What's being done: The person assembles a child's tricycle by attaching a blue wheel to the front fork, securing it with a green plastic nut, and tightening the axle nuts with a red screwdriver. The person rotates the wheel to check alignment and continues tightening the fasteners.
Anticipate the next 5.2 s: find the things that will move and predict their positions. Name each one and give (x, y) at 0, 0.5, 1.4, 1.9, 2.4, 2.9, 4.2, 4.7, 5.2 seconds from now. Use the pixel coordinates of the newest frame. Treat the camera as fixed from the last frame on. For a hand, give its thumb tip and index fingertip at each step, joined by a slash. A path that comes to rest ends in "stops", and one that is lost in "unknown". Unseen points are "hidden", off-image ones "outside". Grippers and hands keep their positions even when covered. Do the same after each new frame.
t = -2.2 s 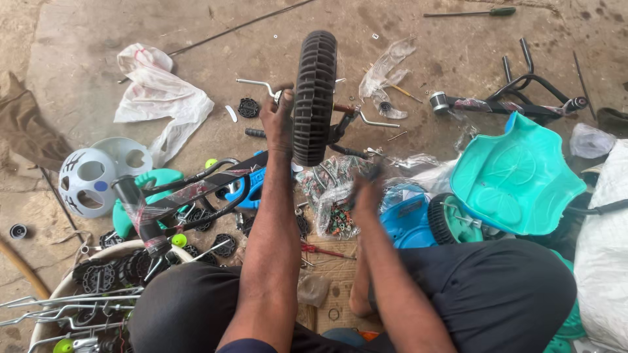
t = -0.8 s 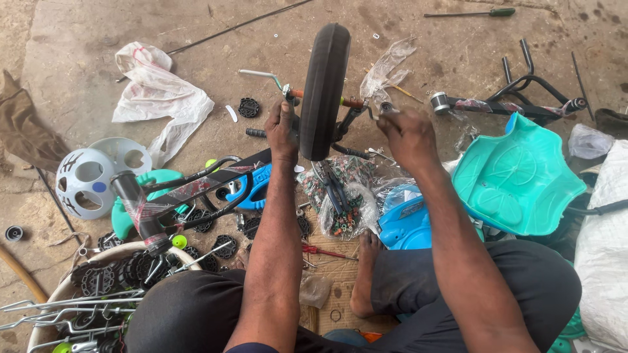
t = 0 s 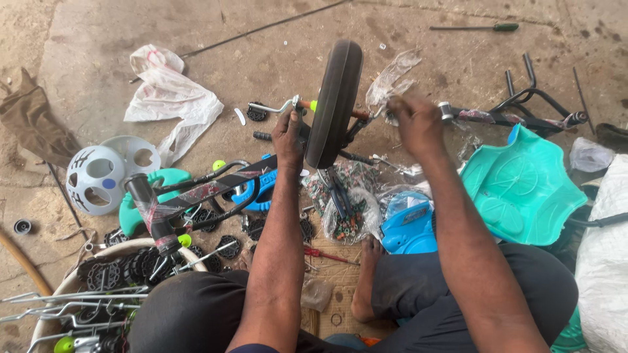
blue wheel with black tyre and pedal crank: (334, 104) (329, 110) (324, 108) (325, 107) (337, 112) (328, 111) (328, 111) (325, 78) (323, 83)
black tricycle frame with fork: (210, 188) (203, 193) (195, 195) (195, 195) (206, 199) (218, 194) (218, 194) (207, 201) (298, 158)
red screwdriver: (324, 255) (324, 255) (324, 255) (324, 255) (324, 255) hidden (361, 192) (359, 186) (358, 180)
left hand: (295, 115)/(302, 108) (295, 115)/(299, 109) (286, 116)/(296, 109) (292, 113)/(303, 109) (296, 115)/(300, 110) (296, 170)/(296, 175) (350, 194)/(339, 181) (363, 113)/(363, 105) (354, 115)/(360, 107)
right hand: (390, 110)/(390, 108) (384, 136)/(382, 130) (388, 137)/(387, 128) (386, 112)/(388, 102) (400, 127)/(404, 122) (302, 246)/(302, 252) (342, 192)/(337, 186) (345, 195)/(347, 187) (341, 196)/(354, 180)

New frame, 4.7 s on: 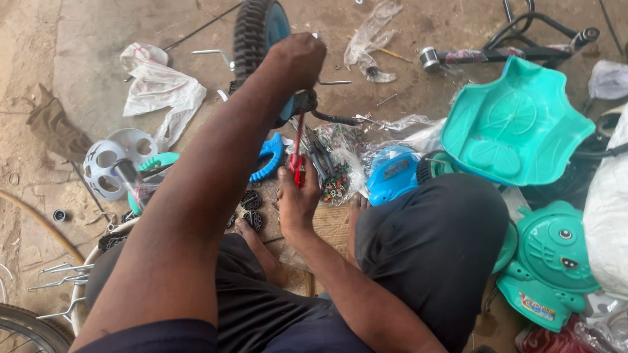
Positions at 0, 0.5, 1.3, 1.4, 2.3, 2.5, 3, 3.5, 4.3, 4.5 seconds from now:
blue wheel with black tyre and pedal crank: (257, 41) (259, 47) (207, 34) (205, 33) (231, 34) (227, 36) (226, 45) (218, 48) (247, 45) (243, 45)
black tricycle frame with fork: (157, 184) (255, 132) (233, 142) (229, 142) (239, 137) (239, 133) (236, 140) (232, 141) (177, 191) (181, 185)
red screwdriver: (297, 157) (298, 150) (290, 137) (284, 139) (288, 138) (289, 137) (290, 139) (291, 137) (302, 140) (304, 141)
left hand: (313, 74)/(312, 64) (303, 77)/(311, 67) (272, 62)/(280, 44) (270, 62)/(278, 44) (286, 63)/(293, 58) (281, 67)/(291, 58) (288, 69)/(294, 61) (285, 67)/(290, 61) (300, 66)/(300, 62) (300, 66)/(302, 61)
right hand: (285, 168)/(293, 158) (282, 169)/(301, 151) (286, 159)/(295, 137) (279, 163)/(288, 142) (278, 163)/(298, 143) (280, 161)/(298, 142) (279, 163)/(300, 142) (285, 159)/(297, 142) (298, 156)/(302, 152) (313, 153)/(304, 152)

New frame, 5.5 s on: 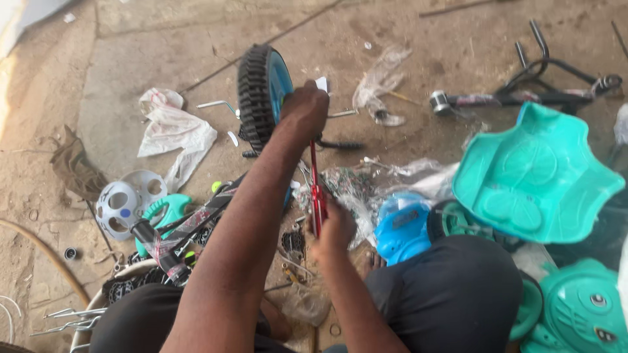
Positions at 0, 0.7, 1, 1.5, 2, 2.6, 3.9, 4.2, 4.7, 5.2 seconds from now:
black tricycle frame with fork: (199, 218) (205, 216) (206, 216) (206, 216) (205, 216) (206, 216) (208, 211) (189, 222) (189, 222) (157, 229)
red screwdriver: (316, 186) (321, 182) (322, 185) (324, 183) (322, 183) (324, 182) (327, 182) (315, 184) (277, 212) (235, 196)
left hand: (314, 112)/(317, 106) (314, 116)/(318, 106) (315, 116)/(319, 108) (317, 118)/(318, 108) (319, 116)/(320, 107) (314, 117)/(315, 109) (317, 113)/(321, 104) (322, 83)/(341, 58) (231, 127)/(215, 106) (230, 126)/(228, 105)
right hand: (328, 194)/(319, 196) (321, 196)/(327, 188) (333, 191)/(323, 195) (338, 191)/(323, 190) (332, 192)/(323, 190) (332, 188)/(319, 191) (340, 190)/(329, 185) (326, 189)/(316, 182) (262, 237)/(280, 215) (234, 226)/(242, 202)

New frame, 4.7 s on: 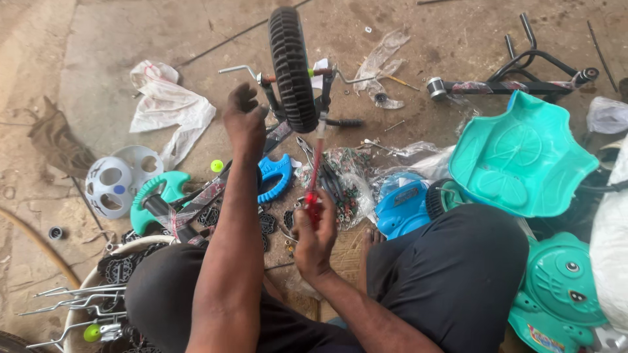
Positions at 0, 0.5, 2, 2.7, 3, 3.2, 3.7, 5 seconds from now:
blue wheel with black tyre and pedal crank: (292, 70) (301, 76) (297, 75) (307, 77) (308, 78) (308, 79) (308, 79) (309, 89)
black tricycle frame with fork: (213, 191) (185, 205) (193, 202) (195, 206) (194, 206) (195, 206) (192, 208) (193, 214)
red screwdriver: (313, 188) (276, 171) (286, 171) (279, 164) (279, 166) (276, 166) (281, 165) (274, 171)
left hand: (264, 105)/(248, 82) (262, 103)/(262, 82) (263, 91)/(253, 77) (265, 102)/(267, 81) (267, 100)/(268, 79) (267, 100)/(268, 80) (265, 103)/(271, 86) (265, 104)/(271, 92)
right hand: (300, 212)/(314, 192) (274, 200)/(283, 177) (282, 196)/(293, 179) (274, 191)/(287, 172) (275, 193)/(285, 173) (271, 193)/(280, 172) (289, 183)/(287, 181) (273, 188)/(278, 176)

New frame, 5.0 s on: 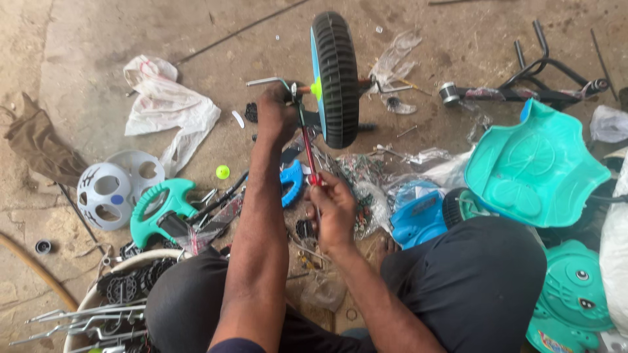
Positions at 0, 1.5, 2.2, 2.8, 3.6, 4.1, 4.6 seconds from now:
blue wheel with black tyre and pedal crank: (335, 80) (334, 77) (332, 80) (324, 68) (321, 67) (319, 69) (322, 73)
black tricycle frame with fork: (226, 214) (225, 209) (225, 210) (225, 192) stops
red screwdriver: (312, 167) (317, 171) (312, 173) (296, 165) (312, 141) (311, 138) (312, 144)
right hand: (314, 184)/(315, 171) (329, 178)/(323, 181) (327, 179)/(313, 179) (391, 93)/(379, 71) (376, 63)/(375, 54) (374, 87)/(371, 85) (384, 65)/(383, 62)

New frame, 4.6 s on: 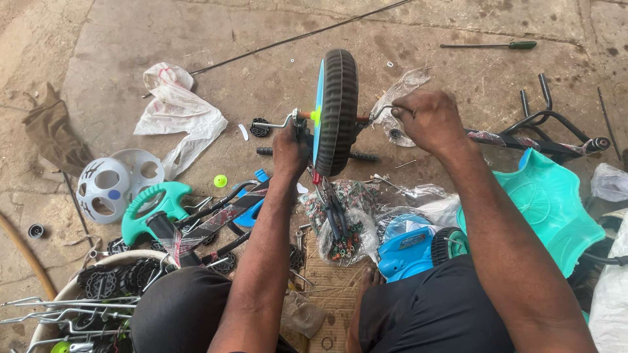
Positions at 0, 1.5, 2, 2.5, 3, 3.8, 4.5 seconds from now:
blue wheel with black tyre and pedal crank: (335, 112) (337, 114) (349, 112) (352, 117) (352, 123) (347, 118) (344, 116)
left hand: (303, 130)/(305, 117) (317, 131)/(311, 118) (311, 133)/(315, 112) (307, 121)/(319, 112) (307, 105)/(321, 107) (311, 99)/(312, 101) (316, 96)/(317, 97)
right hand: (394, 114)/(394, 110) (387, 135)/(390, 132) (376, 133)/(376, 120) (371, 129)/(375, 127) (367, 134)/(370, 131) (391, 156)/(394, 147) (387, 132)/(388, 132)

